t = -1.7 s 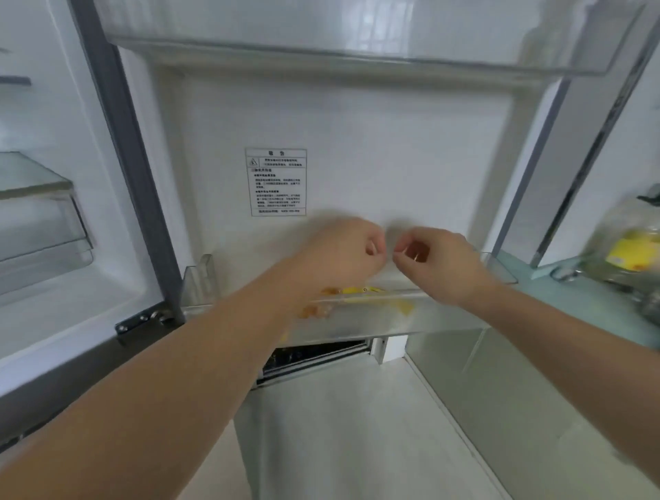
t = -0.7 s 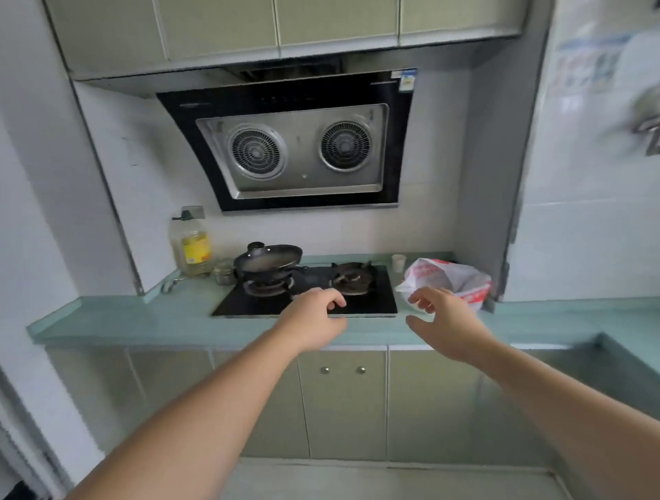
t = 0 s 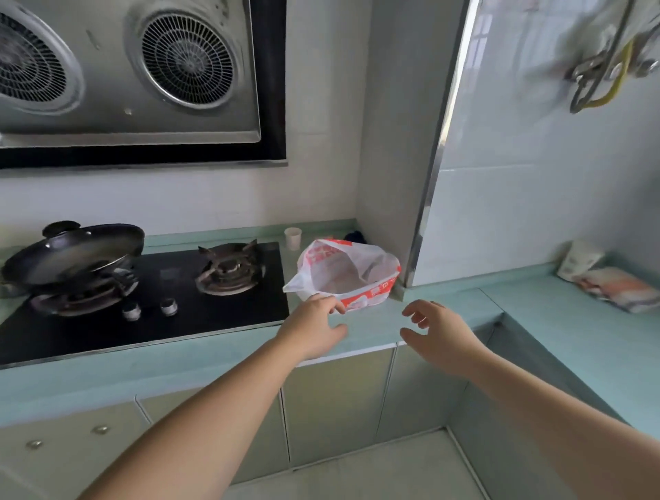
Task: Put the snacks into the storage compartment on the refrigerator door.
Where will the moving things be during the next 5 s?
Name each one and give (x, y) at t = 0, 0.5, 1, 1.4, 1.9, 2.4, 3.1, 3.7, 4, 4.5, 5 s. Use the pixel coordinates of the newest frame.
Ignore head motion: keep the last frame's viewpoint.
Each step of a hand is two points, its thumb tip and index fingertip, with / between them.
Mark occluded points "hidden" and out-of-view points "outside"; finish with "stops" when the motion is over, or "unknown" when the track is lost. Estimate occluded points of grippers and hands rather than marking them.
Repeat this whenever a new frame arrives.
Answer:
light blue snack packet: hidden hidden (367, 291) (367, 291) (366, 285) (351, 260) hidden hidden hidden hidden hidden
orange-brown snack packet: hidden hidden hidden hidden (379, 280) (377, 280) (375, 280) (374, 260) (375, 248) (387, 239) (385, 201)
white and red plastic bag: (345, 273) (345, 273) (345, 273) (341, 282) (348, 279) (352, 283) (355, 280) (350, 283) (351, 274) (355, 263) (357, 265)
left hand: (345, 326)/(346, 311) (350, 272)/(349, 268) (349, 276)/(352, 272) (365, 292)/(366, 286) (367, 291)/(361, 292) (351, 259)/(353, 265) (348, 250)/(344, 258) (354, 255)/(354, 262) (350, 245)/(347, 252) (354, 221)/(350, 233) (356, 199)/(345, 216)
right hand: (402, 328)/(401, 314) (395, 262)/(395, 256) (372, 272)/(365, 273) (372, 279)/(363, 274) (377, 268)/(372, 267) (374, 273)/(365, 278) (377, 289)/(375, 284) (365, 259)/(367, 264) (363, 250)/(364, 256) (372, 231)/(374, 242) (380, 196)/(384, 212)

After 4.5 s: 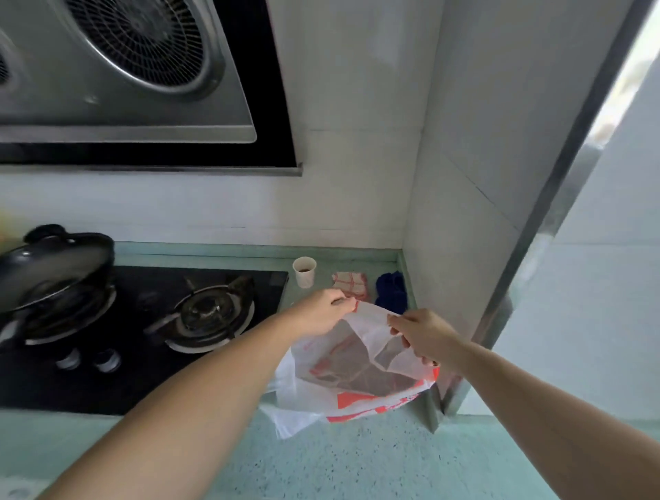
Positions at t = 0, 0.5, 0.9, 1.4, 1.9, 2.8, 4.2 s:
orange-brown snack packet: (412, 345) (382, 325) outside hidden hidden hidden hidden
left hand: (358, 297)/(350, 314) (320, 306)/(296, 333) outside unknown
right hand: (390, 317)/(392, 336) (385, 298)/(389, 335) (130, 461)/(155, 475) unknown

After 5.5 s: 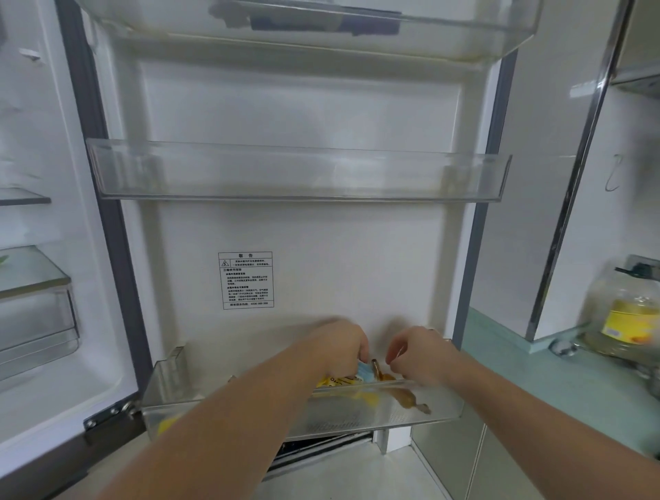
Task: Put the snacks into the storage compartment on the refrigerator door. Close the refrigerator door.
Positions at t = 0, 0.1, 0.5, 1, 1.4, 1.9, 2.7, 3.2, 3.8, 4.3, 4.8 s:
light blue snack packet: (365, 372) (366, 372) (368, 372) (358, 400) (358, 400) (358, 400) (358, 400) (358, 400) (358, 400) (358, 400) hidden
orange-brown snack packet: (400, 392) (400, 392) (412, 388) (416, 393) (413, 392) (413, 392) (413, 392) (413, 392) (413, 392) (413, 392) hidden
refrigerator door: (299, 201) (299, 201) (299, 201) (299, 201) (299, 201) (299, 201) (321, 177) (305, 184) (298, 182) (269, 198) outside
left hand: (348, 365)/(365, 361) (350, 367)/(366, 360) (349, 368)/(363, 369) (350, 354)/(356, 359) (308, 338)/(309, 322) (279, 350)/(272, 322) (412, 397)/(384, 355) (434, 409)/(407, 374) outside outside unknown
right hand: (397, 361)/(384, 364) (393, 368)/(384, 374) (391, 365)/(401, 378) (392, 361)/(398, 373) (363, 339)/(363, 336) (316, 361)/(319, 332) (440, 383)/(423, 347) (469, 404)/(502, 423) (555, 377)/(530, 365) unknown

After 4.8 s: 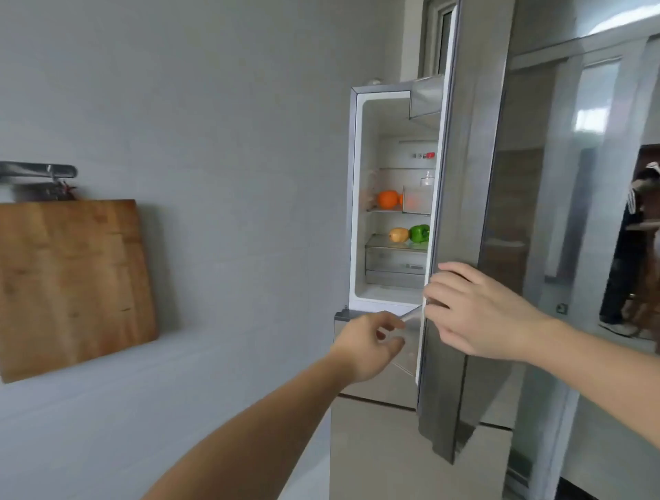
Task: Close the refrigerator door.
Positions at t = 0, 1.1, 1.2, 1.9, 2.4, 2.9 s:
refrigerator door: (480, 216) (412, 194) (414, 195) (420, 199) (439, 202) (439, 202)
left hand: (402, 334)/(404, 323) (339, 269)/(338, 261) (337, 266)/(339, 260) (342, 257)/(342, 254) (345, 251)/(330, 232) (371, 242)/(364, 218)
right hand: (443, 318)/(448, 315) (347, 260)/(337, 238) (346, 256)/(335, 228) (348, 250)/(343, 217) (350, 254)/(347, 223) (391, 242)/(396, 213)

